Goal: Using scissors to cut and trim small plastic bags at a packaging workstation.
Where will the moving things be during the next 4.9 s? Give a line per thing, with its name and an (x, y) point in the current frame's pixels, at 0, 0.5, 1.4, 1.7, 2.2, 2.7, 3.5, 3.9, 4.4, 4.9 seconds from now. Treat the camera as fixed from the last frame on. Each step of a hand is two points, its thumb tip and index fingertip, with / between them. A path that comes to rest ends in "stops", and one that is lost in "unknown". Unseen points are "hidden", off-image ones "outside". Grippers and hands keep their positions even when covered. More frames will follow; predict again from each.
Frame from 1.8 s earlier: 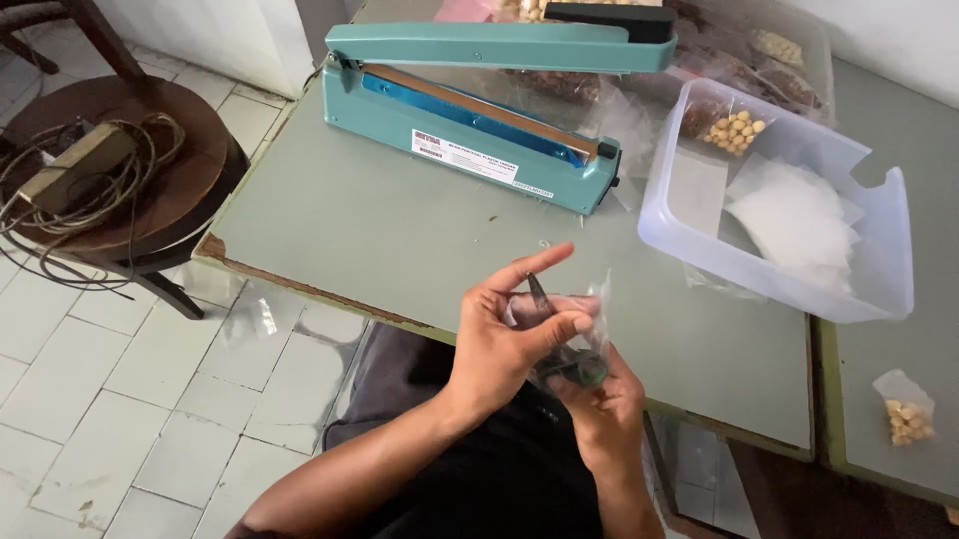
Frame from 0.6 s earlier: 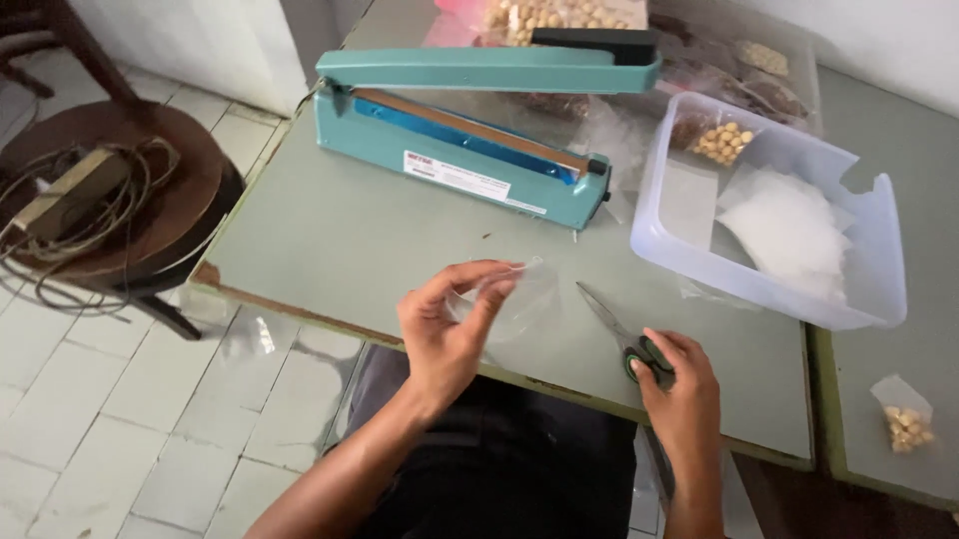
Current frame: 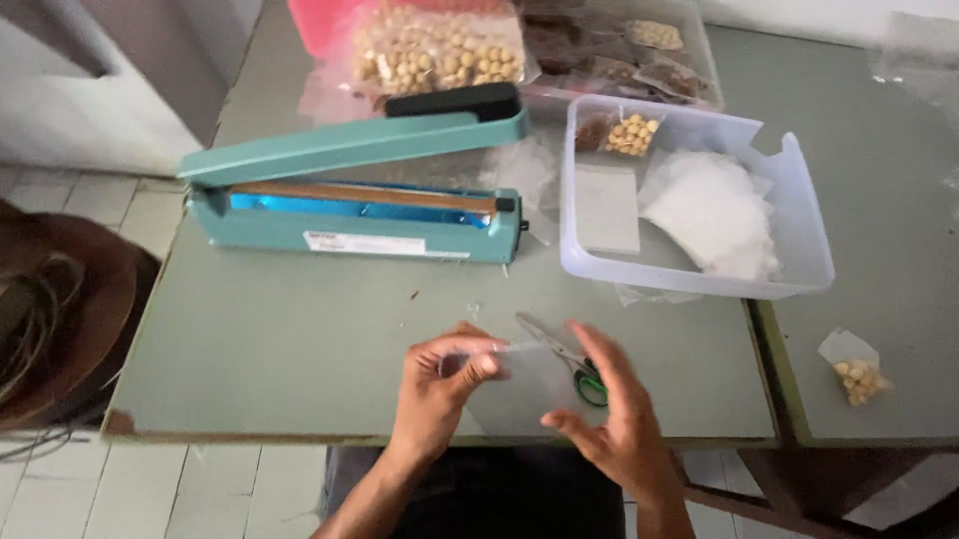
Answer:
green-handled scissors: (571, 364) (571, 364) (571, 364) (571, 364) (571, 364) (571, 364) (576, 366) (579, 367) (550, 354) (530, 326)
small clear plastic bag: (512, 382) (660, 247) (601, 207) (601, 207) hidden hidden hidden hidden hidden hidden
small clear plastic bag: hidden hidden hidden hidden (704, 208) (619, 226) (494, 288) (452, 261) (416, 260) (400, 265)
left hand: (497, 358)/(507, 355) (451, 312)/(454, 317) (475, 330)/(475, 324) (473, 325)/(473, 319) (473, 322)/(474, 317) (533, 284)/(532, 231) (448, 274)/(446, 269) (423, 269)/(411, 267) (362, 253)/(371, 258) (348, 255)/(359, 262)
right hand: (546, 419)/(577, 327) (703, 247)/(712, 224) (617, 217)/(614, 203) (679, 226)/(678, 208) (734, 195)/(714, 194) (691, 234)/(671, 238) (529, 344)/(538, 332) (584, 394)/(589, 354) (547, 363)/(547, 351) (521, 329)/(524, 316)

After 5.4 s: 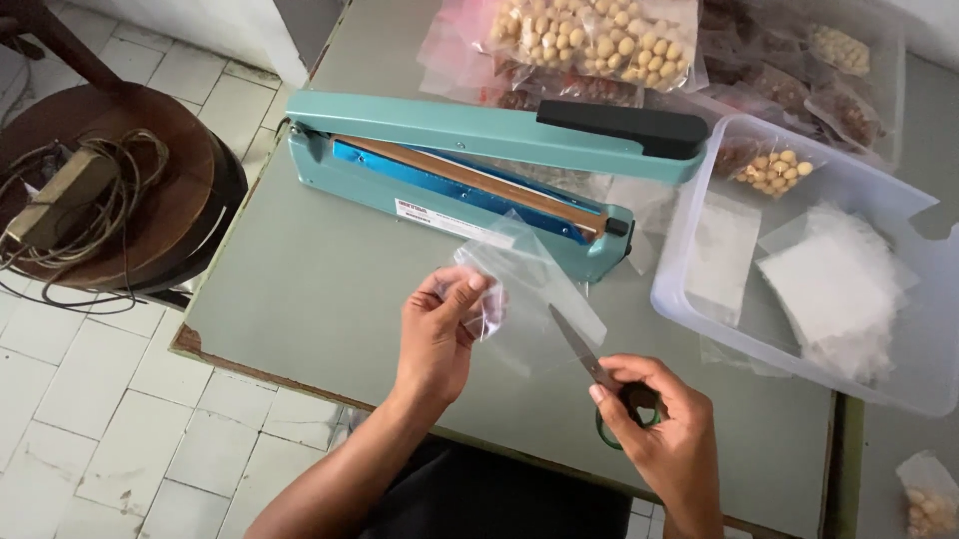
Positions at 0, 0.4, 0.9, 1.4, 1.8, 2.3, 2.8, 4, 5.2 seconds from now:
green-handled scissors: (604, 380) (604, 384) (599, 364) (596, 353) (599, 336) (578, 346) (546, 349) (551, 362) (569, 356)
small clear plastic bag: (527, 295) (506, 302) (541, 312) (546, 295) (543, 289) (551, 295) (566, 309) (568, 322) (583, 321)
left hand: (480, 279)/(478, 283) (457, 264)/(462, 264) (487, 295)/(499, 281) (480, 287)/(491, 276) (480, 286)/(492, 267) (501, 303)/(507, 288) (519, 313)/(527, 293) (536, 314)/(541, 317) (525, 297)/(549, 289)
right hand: (598, 390)/(601, 373) (591, 419)/(597, 371) (599, 394)/(616, 368) (606, 387)/(622, 365) (602, 376)/(656, 342) (595, 375)/(638, 352) (561, 397)/(579, 346) (566, 405)/(581, 367) (579, 396)/(594, 356)

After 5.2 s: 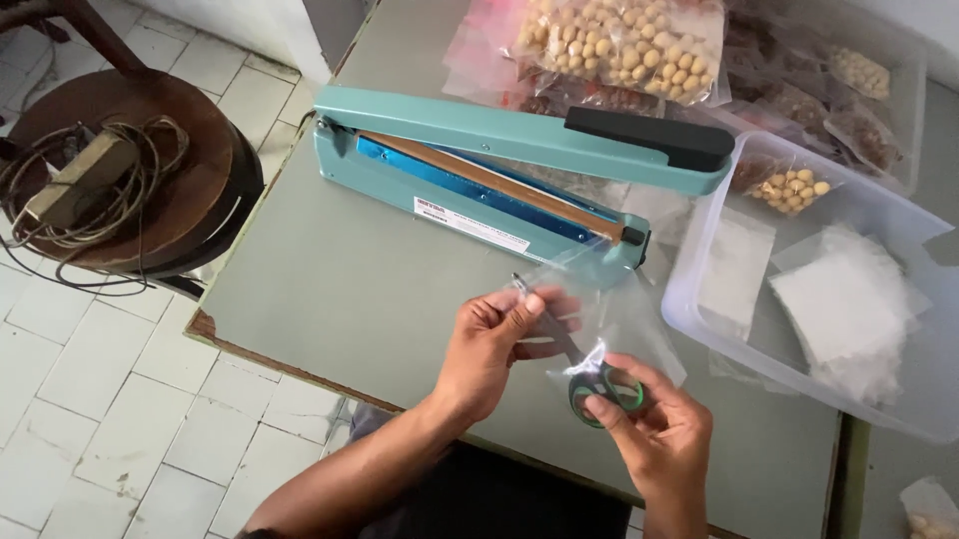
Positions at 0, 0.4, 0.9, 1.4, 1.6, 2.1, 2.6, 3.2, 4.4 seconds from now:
green-handled scissors: (580, 361) (591, 348) (582, 352) (585, 348) (572, 352) (551, 365) (563, 342) (553, 364) (554, 352)
small clear plastic bag: (596, 326) (594, 312) (594, 320) (598, 328) (593, 325) (580, 332) (585, 320) (575, 310) (588, 310)
left hand: (541, 299)/(565, 293) (531, 295)/(550, 285) (534, 296)/(550, 282) (546, 307)/(564, 297) (542, 301)/(558, 291) (553, 308)/(565, 303) (543, 306)/(558, 280) (527, 293)/(541, 282) (547, 292)/(558, 276)
right hand: (589, 401)/(605, 362) (592, 384)/(616, 349) (586, 389)/(611, 354) (593, 384)/(619, 355) (580, 387)/(601, 354) (566, 405)/(580, 369) (569, 380)/(587, 350) (564, 402)/(578, 365) (566, 394)/(586, 359)

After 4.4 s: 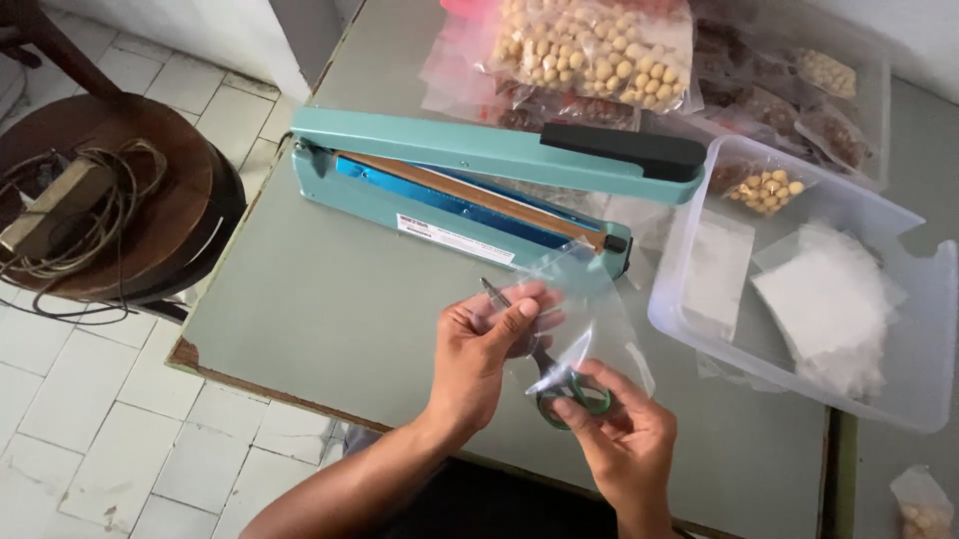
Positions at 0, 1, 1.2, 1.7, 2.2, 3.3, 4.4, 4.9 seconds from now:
green-handled scissors: (544, 362) (586, 365) (577, 360) (548, 353) (538, 364) (548, 359) (568, 348) (580, 346)
small clear plastic bag: (575, 320) (597, 330) (590, 331) (582, 314) (587, 328) (593, 336) (595, 333) (603, 338)
left hand: (533, 305)/(544, 287) (560, 328)/(568, 312) (555, 324)/(558, 310) (542, 295)/(555, 279) (560, 312)/(577, 296) (580, 315)/(595, 321) (588, 316)/(572, 339) (592, 325)/(598, 305)
right hand: (558, 405)/(576, 369) (593, 402)/(623, 379) (583, 402)/(611, 373) (571, 389)/(584, 345) (532, 394)/(542, 383) (539, 395)/(549, 394) (549, 404)/(565, 401) (562, 402)/(575, 398)

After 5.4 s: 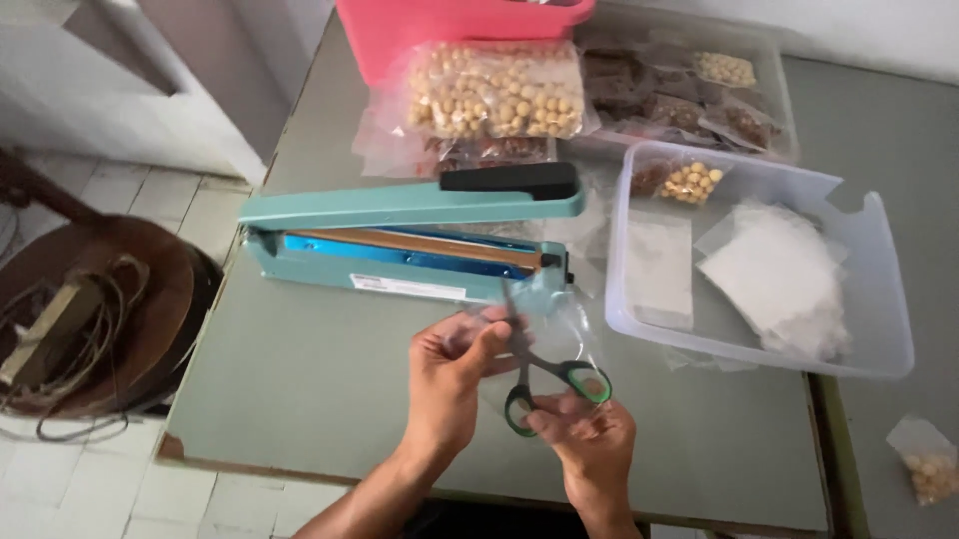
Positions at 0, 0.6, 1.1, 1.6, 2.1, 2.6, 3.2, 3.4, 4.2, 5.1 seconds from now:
green-handled scissors: (526, 356) (539, 360) (563, 341) (555, 345) (533, 348) (521, 343) (582, 409) (588, 399) (651, 433) (590, 420)
small clear plastic bag: (539, 341) (545, 332) (563, 329) (561, 338) (539, 329) (522, 310) (455, 306) (474, 325) (472, 335) (510, 400)
left hand: (507, 327)/(501, 345) (515, 326)/(521, 320) (527, 323)/(528, 316) (524, 323)/(530, 332) (514, 319)/(515, 347) (491, 309)/(498, 313) (410, 295)/(408, 314) (422, 300)/(433, 321) (512, 357)/(490, 342) (566, 489)/(545, 410)
right hand: (534, 414)/(551, 411) (565, 417)/(574, 396) (581, 405)/(619, 365) (561, 399)/(597, 355) (529, 402)/(580, 362) (526, 387)/(568, 352) (602, 427)/(603, 405) (609, 419)/(609, 396) (657, 465)/(657, 460) (607, 448)/(620, 431)

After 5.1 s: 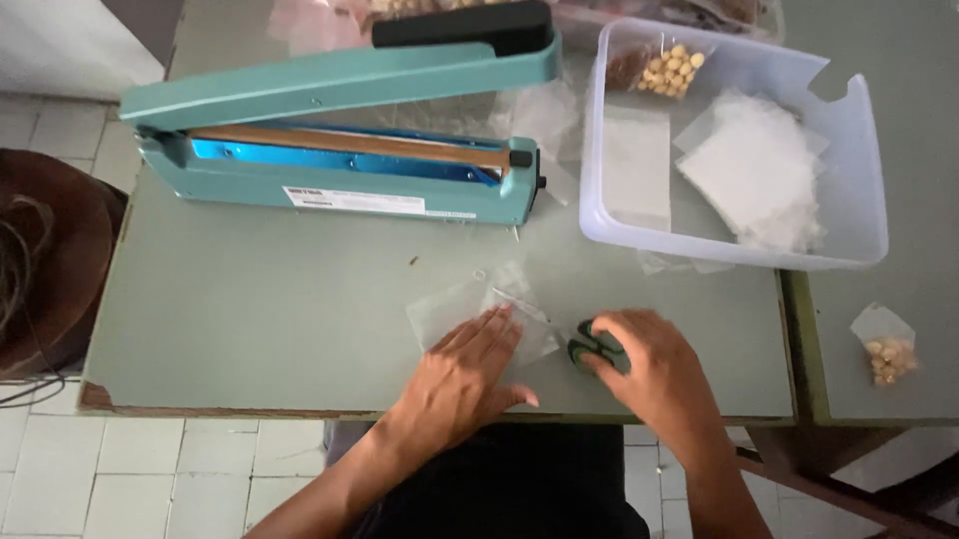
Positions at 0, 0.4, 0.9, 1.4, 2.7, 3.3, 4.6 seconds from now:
green-handled scissors: (566, 334) (568, 330) (549, 329) (549, 315) (613, 307) stops
small clear plastic bag: (479, 319) (475, 326) (464, 328) (461, 327) (701, 206) (635, 163) (649, 131)
left hand: (543, 404)/(518, 327) (520, 359)/(493, 290) (526, 346)/(489, 276) (528, 351)/(485, 270) (468, 338)/(472, 295) (425, 348)/(422, 319) (493, 343)/(461, 217)
right hand: (584, 360)/(597, 343) (606, 338)/(581, 313) (546, 335)/(543, 327) (543, 320)/(543, 315) (768, 132)/(754, 144) (621, 129)/(629, 103) (728, 244)/(705, 239)

